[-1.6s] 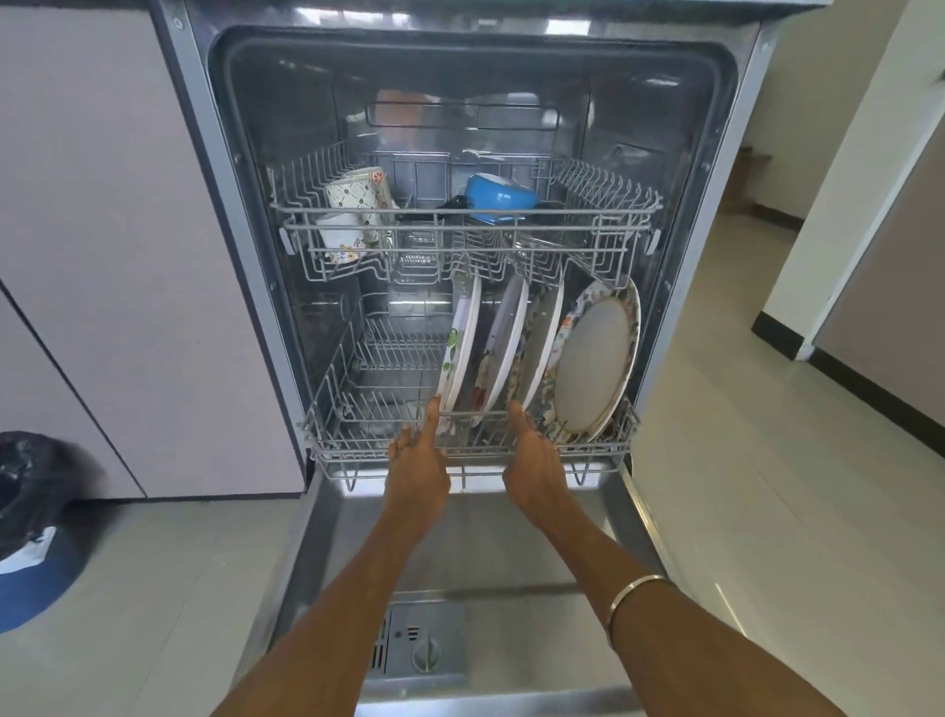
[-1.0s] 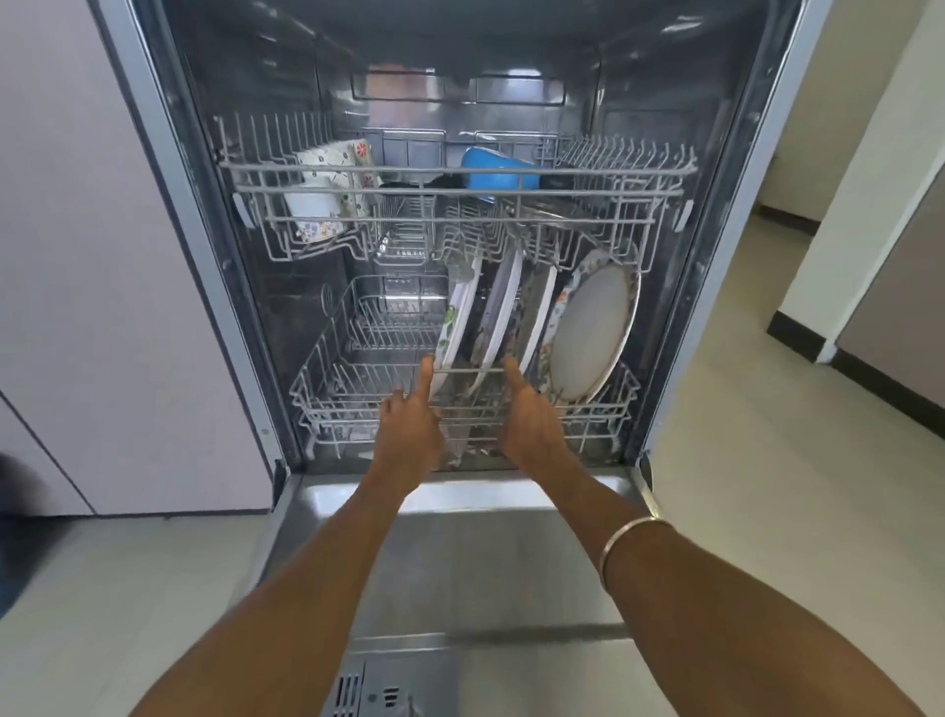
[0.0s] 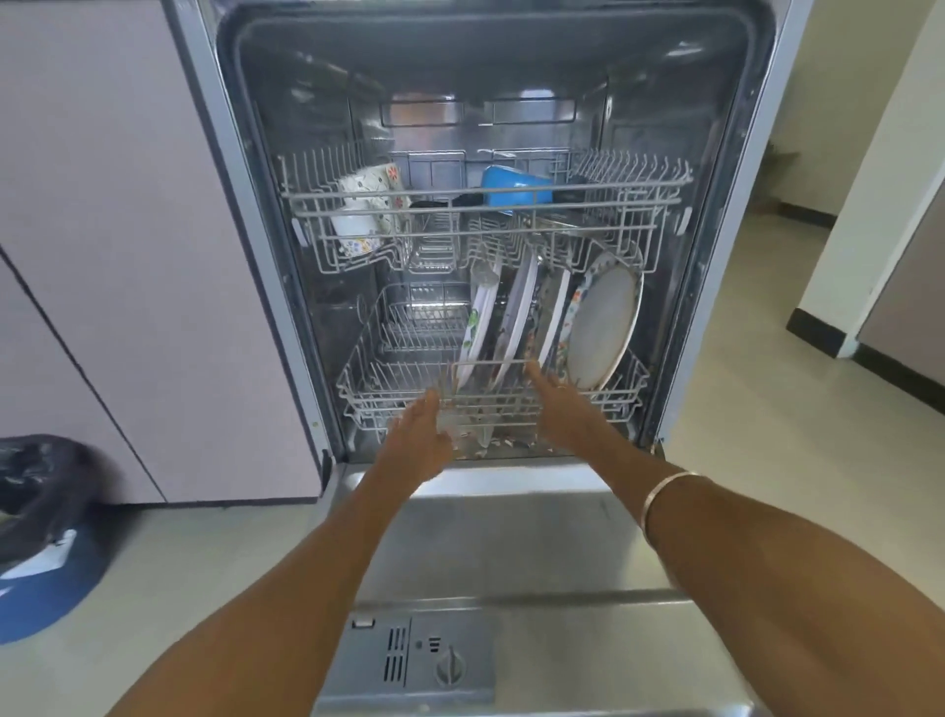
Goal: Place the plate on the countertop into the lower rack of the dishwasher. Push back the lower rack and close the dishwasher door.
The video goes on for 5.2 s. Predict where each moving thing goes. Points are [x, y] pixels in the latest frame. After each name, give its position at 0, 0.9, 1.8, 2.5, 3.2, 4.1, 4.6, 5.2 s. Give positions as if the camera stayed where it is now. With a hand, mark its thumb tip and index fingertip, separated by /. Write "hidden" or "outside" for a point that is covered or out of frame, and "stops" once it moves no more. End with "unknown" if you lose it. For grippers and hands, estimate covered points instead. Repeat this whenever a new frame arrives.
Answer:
steel dishwasher door: [509, 599] [509, 599] [509, 599] outside outside [535, 474] [526, 324] [526, 238]
left hand: [452, 437]/[435, 387] [478, 601]/[462, 566] outside outside outside [394, 292]/[463, 430] outside outside
right hand: [546, 426]/[535, 365] [557, 570]/[570, 533] outside outside outside unknown

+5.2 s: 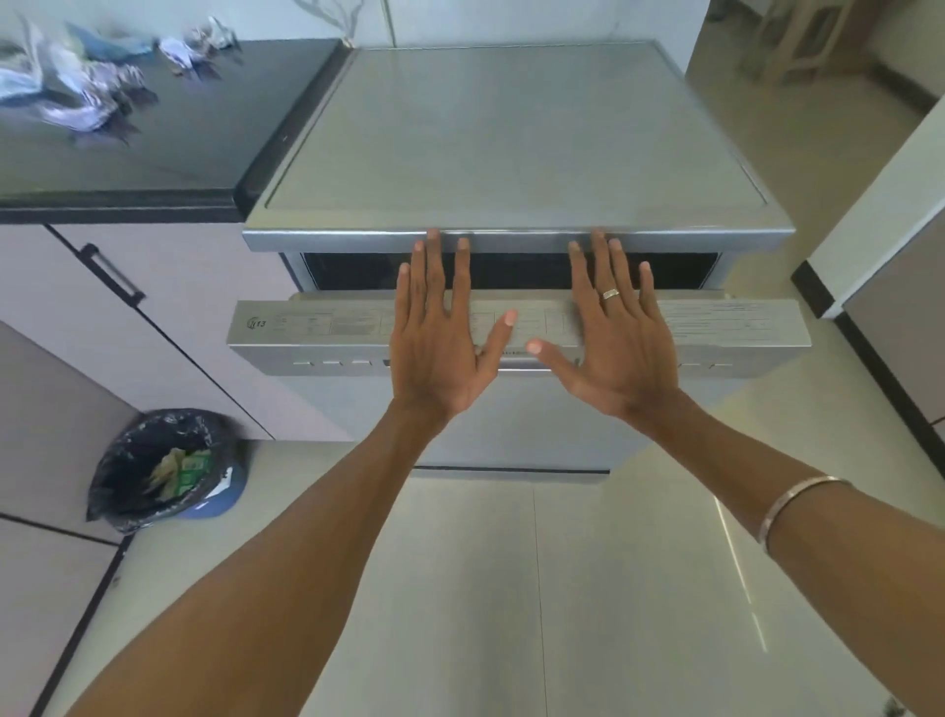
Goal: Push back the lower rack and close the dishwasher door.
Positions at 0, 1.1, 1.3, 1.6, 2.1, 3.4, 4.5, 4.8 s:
steel dishwasher door: [517, 377] [518, 365] [515, 366] [488, 389] stops
left hand: [505, 311]/[455, 247] [468, 266]/[478, 231] [483, 259]/[483, 222] [479, 225]/[470, 206] [477, 237]/[467, 200] [475, 220]/[469, 198] [279, 129]/[274, 135] [155, 130]/[154, 134]
right hand: [534, 337]/[586, 248] [559, 258]/[574, 220] [562, 256]/[568, 222] [554, 238]/[573, 212] [567, 228]/[577, 217] [577, 235]/[583, 196] [422, 137]/[424, 117] [298, 124]/[309, 108]

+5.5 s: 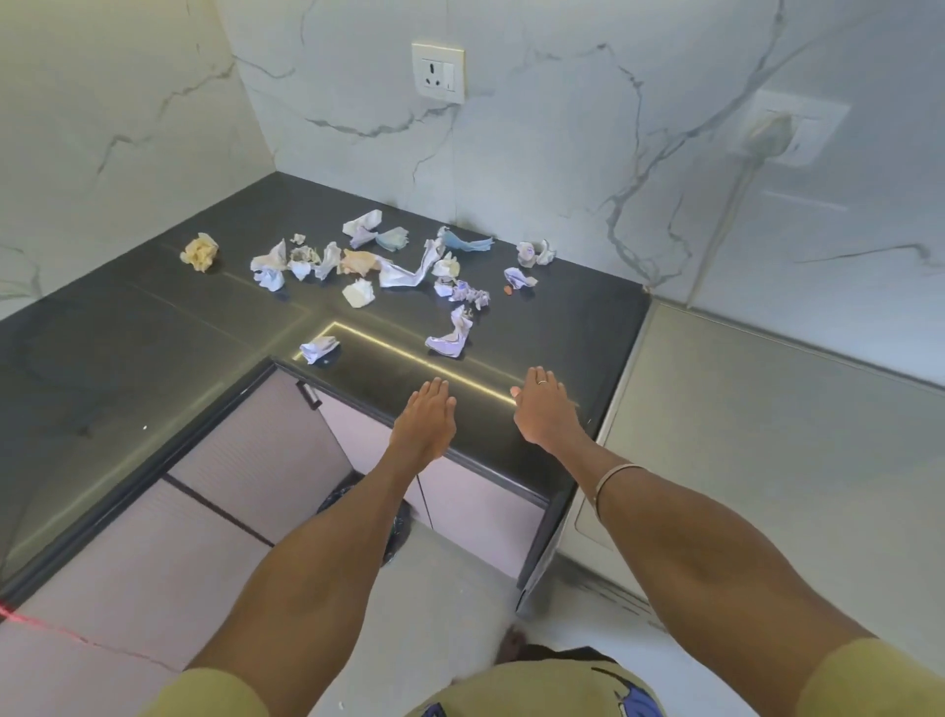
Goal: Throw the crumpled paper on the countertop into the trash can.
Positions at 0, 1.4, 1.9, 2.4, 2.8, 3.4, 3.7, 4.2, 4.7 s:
left hand: [447, 399]/[441, 383] [749, 170]/[764, 121] [771, 185]/[795, 134] [768, 201]/[783, 144] [768, 187]/[777, 143] [746, 254]/[746, 213] [753, 309]/[746, 267] [708, 426]/[695, 376] [643, 525]/[641, 472]
right hand: [519, 390]/[537, 369] [805, 180]/[811, 151] [841, 192]/[885, 143] [849, 202]/[886, 158] [837, 196]/[879, 162] [821, 263]/[863, 237] [833, 335]/[872, 306] [790, 449]/[824, 419] [744, 570]/[781, 539]

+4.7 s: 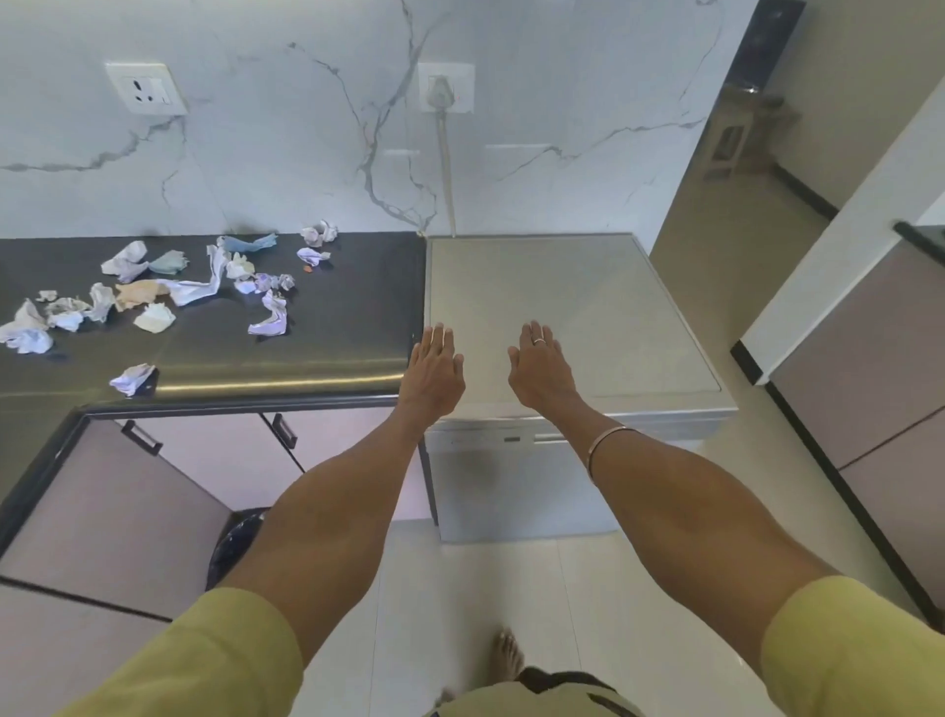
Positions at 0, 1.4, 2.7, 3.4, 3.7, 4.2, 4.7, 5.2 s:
left hand: [455, 355]/[443, 328] [457, 448]/[448, 398] [471, 432]/[450, 402] [455, 424]/[442, 400] [454, 419]/[440, 394] [468, 428]/[452, 403] [457, 422]/[439, 395] [348, 423]/[329, 401]
right hand: [517, 349]/[531, 326] [537, 423]/[539, 398] [557, 429]/[560, 402] [559, 424]/[565, 403] [559, 423]/[566, 397] [565, 420]/[573, 398] [550, 416]/[559, 398] [453, 411]/[464, 388]

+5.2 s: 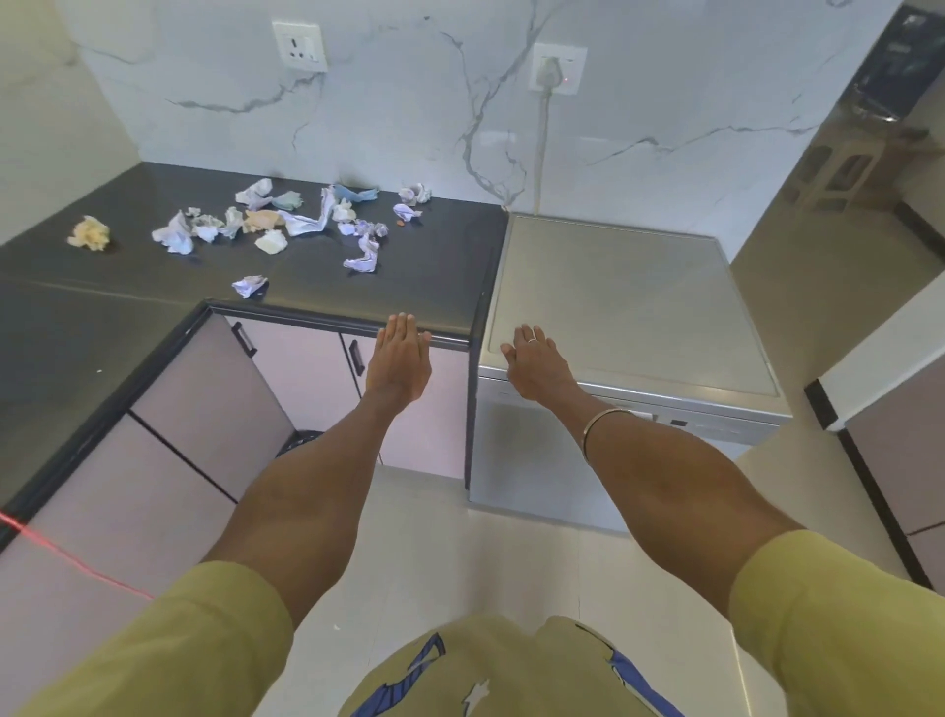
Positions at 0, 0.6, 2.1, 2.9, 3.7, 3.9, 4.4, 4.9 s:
crumpled white paper wad: [250, 285] [250, 285] [259, 277] [300, 261] [307, 262] [309, 263] stops
long crumpled white paper: [362, 260] [362, 260] [353, 254] [347, 263] [316, 268] hidden hidden hidden
small crumpled paper scrap: [369, 244] [369, 244] [369, 244] [369, 244] [369, 244] [355, 246] [361, 260] [320, 258]
left hand: [419, 335]/[406, 318] [328, 326]/[309, 313] [266, 284]/[264, 275] [299, 260]/[302, 253] [313, 237]/[317, 255] [313, 245]/[317, 257] [317, 248]/[324, 251] [311, 240]/[318, 254]
right hand: [509, 347]/[521, 333] [411, 320]/[423, 307] [358, 247]/[357, 231] [355, 254]/[350, 245] [315, 249]/[311, 255] [350, 233]/[347, 226] [363, 247]/[359, 244] [319, 241]/[317, 239]

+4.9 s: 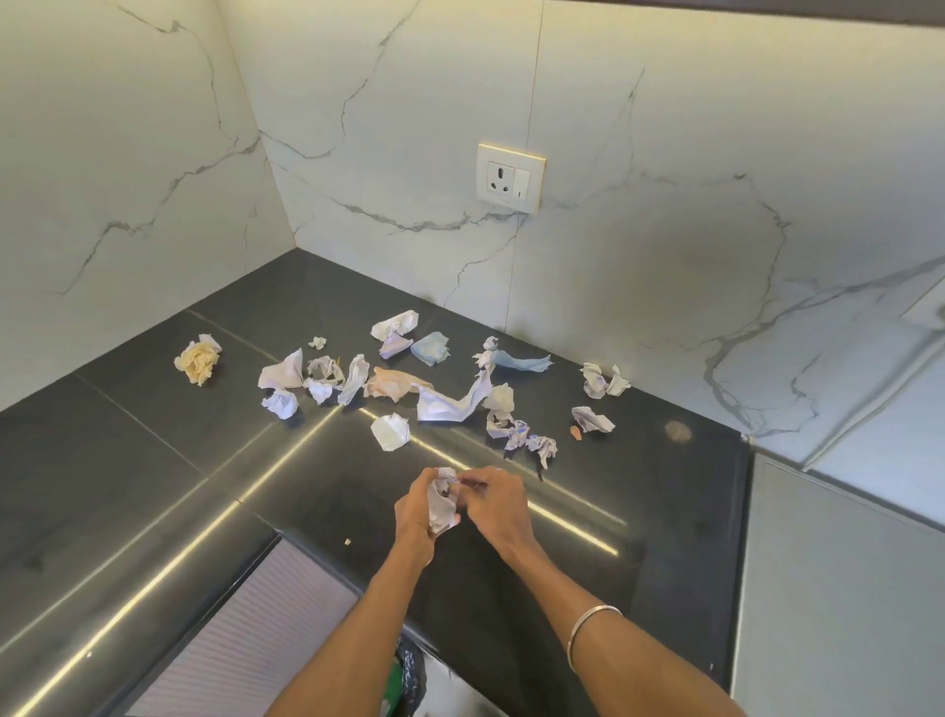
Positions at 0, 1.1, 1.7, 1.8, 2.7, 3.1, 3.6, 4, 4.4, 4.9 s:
crumpled white paper wad: [442, 504] [452, 484] [456, 484] [454, 483] [454, 487] [455, 481] [452, 483] [450, 484] [459, 480] [457, 458]
small crumpled white paper: [499, 426] [499, 426] [499, 426] [499, 426] [500, 427] [498, 447] [464, 451] hidden hidden hidden
left hand: [445, 475]/[450, 486] [463, 455]/[466, 457] [467, 452]/[471, 458] [465, 450]/[471, 456] [472, 462]/[470, 456] [468, 459]/[467, 452] [470, 455]/[475, 449] [454, 446]/[470, 454] [467, 458]/[471, 462] [463, 435]/[467, 439]
right hand: [457, 489]/[454, 480] [510, 466]/[499, 443] [535, 457]/[531, 446] [517, 448]/[513, 438] [506, 439]/[496, 415] [498, 446]/[499, 444] [468, 449]/[459, 446] [467, 459]/[451, 471] [469, 458]/[459, 448] [578, 431]/[576, 397]

